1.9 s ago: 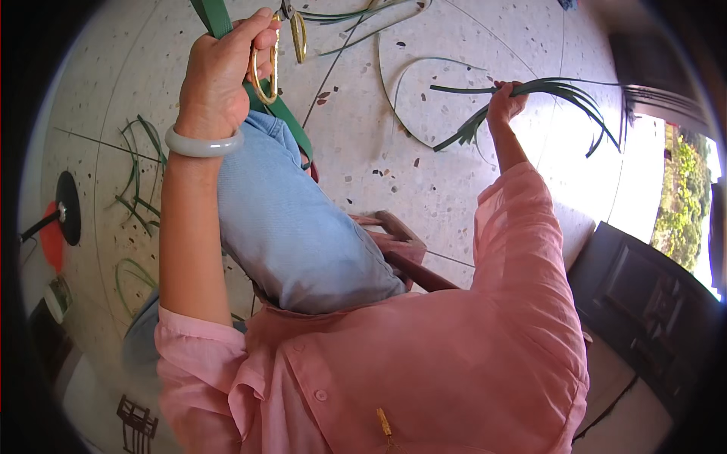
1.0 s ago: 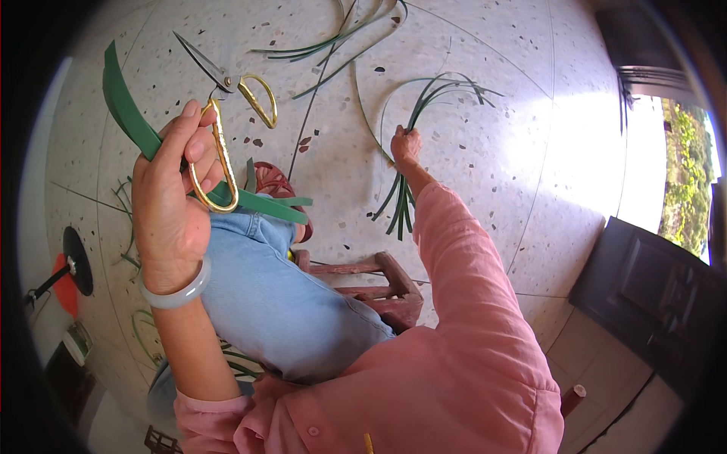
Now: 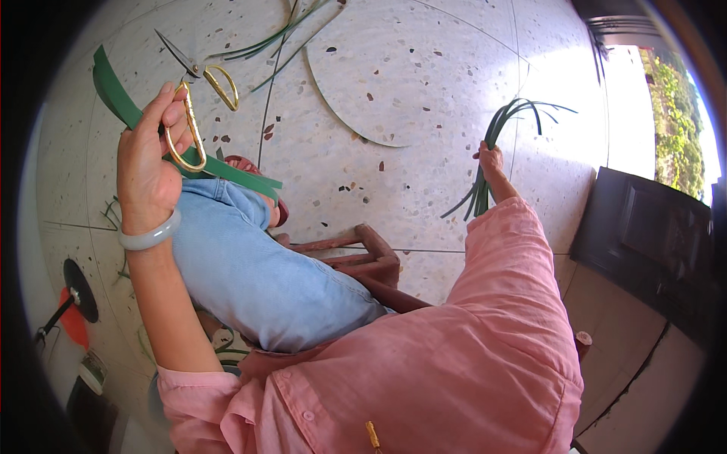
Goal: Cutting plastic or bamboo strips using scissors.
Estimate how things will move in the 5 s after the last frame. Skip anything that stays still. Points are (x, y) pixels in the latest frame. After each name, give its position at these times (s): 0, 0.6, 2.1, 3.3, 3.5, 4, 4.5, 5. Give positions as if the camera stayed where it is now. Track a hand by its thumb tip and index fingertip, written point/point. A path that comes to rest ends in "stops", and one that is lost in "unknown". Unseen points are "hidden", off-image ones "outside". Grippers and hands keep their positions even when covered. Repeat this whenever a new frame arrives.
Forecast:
gold-handled scissors: (195, 82) (172, 91) hidden (150, 145) (138, 162) (99, 282) (98, 285) (128, 287)
bundle of thin green strips: (490, 148) (455, 174) hidden hidden hidden hidden hidden hidden
wide green plastic strip: (153, 134) (138, 145) hidden (144, 275) (134, 275) (112, 287) (112, 296) (100, 315)
narrow green plastic strip: hidden hidden (79, 302) (190, 182) (199, 202) (119, 267) stops
narrow green plastic strip: hidden hidden (83, 265) (197, 181) (197, 203) hidden hidden hidden
left hand: (171, 85)/(188, 93) (153, 95)/(170, 102) unknown
right hand: (481, 140)/(480, 148) (439, 168)/(453, 155) unknown

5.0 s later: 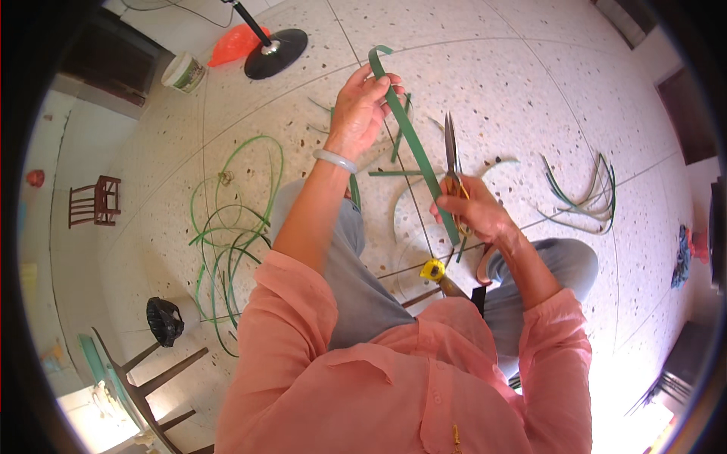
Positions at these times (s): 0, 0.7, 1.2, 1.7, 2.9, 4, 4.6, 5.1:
gold-handled scissors: (454, 176) (462, 212) (458, 139) (480, 178) (456, 175) (453, 156) stops
wide green plastic strip: (407, 127) (384, 118) (422, 113) (395, 94) (419, 114) (435, 94) (445, 100) (438, 100)
left hand: (388, 79)/(387, 65) (360, 69)/(341, 43) (430, 126)/(434, 128) (411, 110)/(416, 103) (450, 160)/(458, 153) (450, 156)/(453, 156) stops
right hand: (439, 202)/(442, 198) (453, 233)/(456, 231) (445, 150)/(445, 161) (463, 182)/(464, 201) (432, 193)/(452, 189) (461, 167)/(461, 165) (458, 156)/(452, 170) (467, 156)/(465, 159)

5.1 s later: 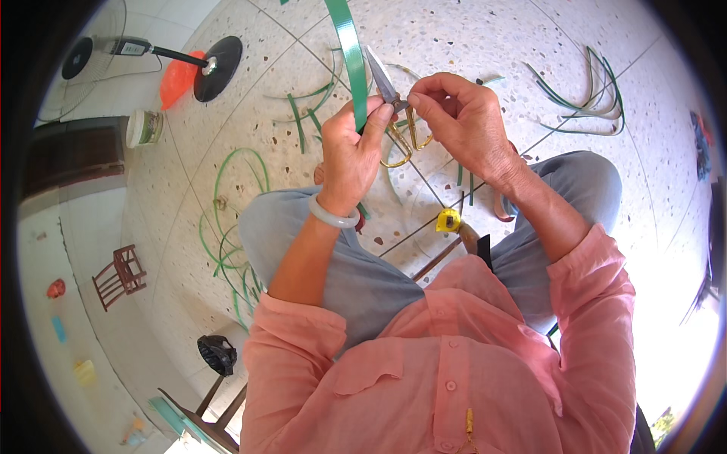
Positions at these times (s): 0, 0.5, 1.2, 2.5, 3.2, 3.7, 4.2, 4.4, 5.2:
gold-handled scissors: (399, 108) (399, 112) (386, 105) (406, 161) (412, 149) (402, 162) (418, 150) (407, 171) (411, 170)
wide green plastic strip: (351, 54) (371, 60) (350, 61) (287, 84) (332, 106) (327, 113) (307, 93) (298, 96) (305, 94)
left hand: (388, 107)/(393, 104) (395, 111)/(396, 110) (382, 103)/(381, 103) (304, 86)/(327, 97) (346, 120)/(350, 109) (338, 113)/(339, 101) (335, 111)/(346, 105) (320, 105)/(332, 98) (327, 108)/(337, 100)
right hand: (412, 103)/(414, 106) (416, 109)/(410, 105) (399, 104)/(396, 128) (390, 182)/(420, 188) (381, 169)/(400, 186) (384, 187)/(397, 189) (393, 163)/(421, 179) (386, 190)/(422, 193) (385, 198)/(429, 192)

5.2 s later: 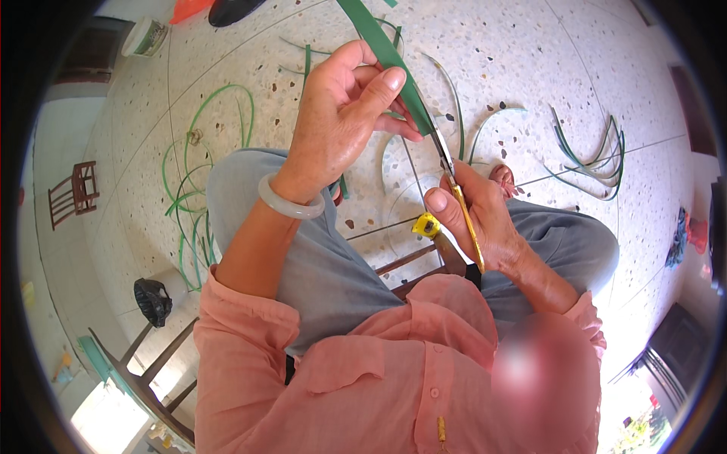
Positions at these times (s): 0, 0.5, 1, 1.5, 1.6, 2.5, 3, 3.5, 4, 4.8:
left hand: (404, 73)/(411, 69) (403, 72)/(407, 73) (405, 73)/(411, 73) (399, 73)/(402, 79) (399, 73)/(405, 77) (415, 85)/(423, 92) (391, 52)/(398, 59) (407, 65)/(408, 59) (396, 62)/(398, 59) (386, 49)/(387, 41)
right hand: (421, 198)/(456, 204) (420, 200)/(458, 203) (421, 195)/(456, 208) (419, 192)/(455, 210) (418, 192)/(455, 211) (419, 180)/(455, 198) (416, 179)/(454, 200) (423, 169)/(445, 198) (419, 169)/(442, 199) (420, 173)/(439, 201)

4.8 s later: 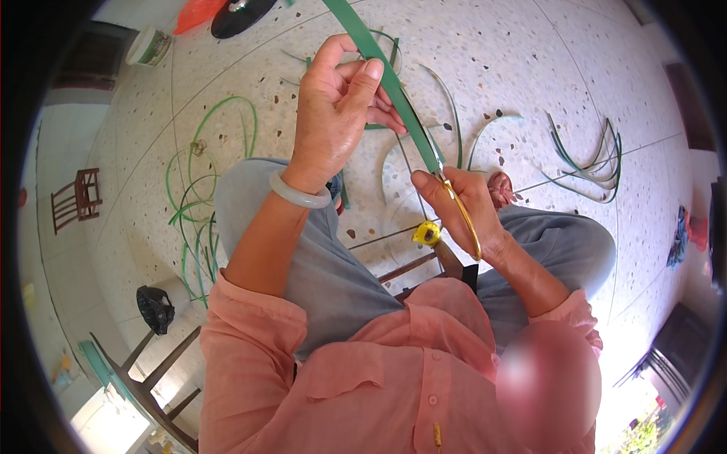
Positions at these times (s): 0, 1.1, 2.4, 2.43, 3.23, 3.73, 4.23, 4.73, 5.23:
gold-handled scissors: (444, 179) (446, 182) (447, 188) (447, 189) (446, 181) (448, 181) (446, 178) (440, 174) (428, 182)
wide green plastic strip: (373, 54) (382, 59) (376, 62) (377, 62) (377, 58) (380, 57) (378, 56) (387, 65) (361, 44)
left hand: (382, 62)/(382, 54) (387, 65)/(388, 57) (385, 71)/(381, 60) (386, 72)/(382, 61) (385, 65)/(383, 56) (388, 67)/(387, 56) (387, 65)/(390, 56) (395, 68)/(395, 57) (385, 76)/(382, 68)
right hand: (416, 180)/(436, 207) (411, 180)/(433, 203) (416, 184)/(433, 209) (416, 185)/(433, 210) (416, 179)/(432, 195) (418, 177)/(435, 200) (416, 172)/(434, 199) (406, 169)/(427, 208) (400, 170)/(424, 209)

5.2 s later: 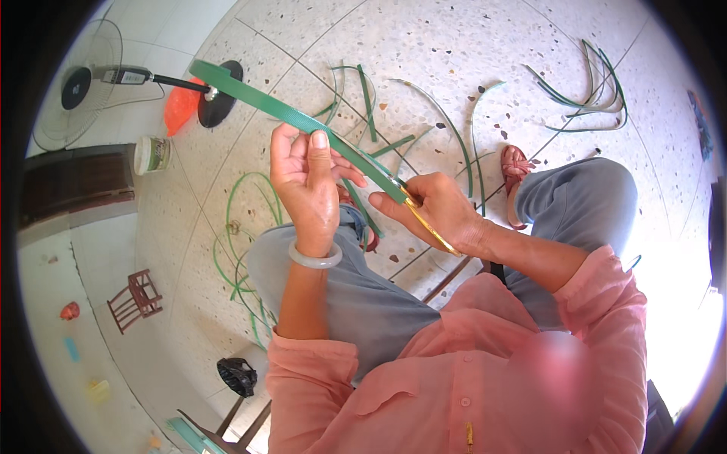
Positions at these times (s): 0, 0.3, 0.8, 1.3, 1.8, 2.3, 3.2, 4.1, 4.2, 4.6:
gold-handled scissors: (407, 199) (417, 203) (427, 191) (433, 194) (439, 199) (437, 207) (435, 197) (427, 202) (424, 195) (423, 191)
wide green plastic strip: (290, 116) (307, 111) (305, 109) (316, 112) (326, 119) (323, 123) (318, 119) (323, 131) (334, 132) (341, 136)
left hand: (322, 131)/(318, 124) (331, 127)/(332, 122) (329, 125)/(328, 115) (334, 125)/(334, 117) (341, 128)/(347, 122) (338, 131)/(342, 122) (327, 123)/(338, 119) (299, 113)/(311, 114) (318, 116)/(330, 117) (327, 116)/(336, 117)
right hand: (375, 200)/(416, 223) (383, 201)/(424, 217) (391, 202)/(439, 221) (390, 195)/(444, 212) (394, 199)/(427, 208) (402, 201)/(430, 210) (402, 198)/(430, 210) (399, 204)/(427, 216) (396, 199)/(426, 211) (393, 195)/(424, 213)

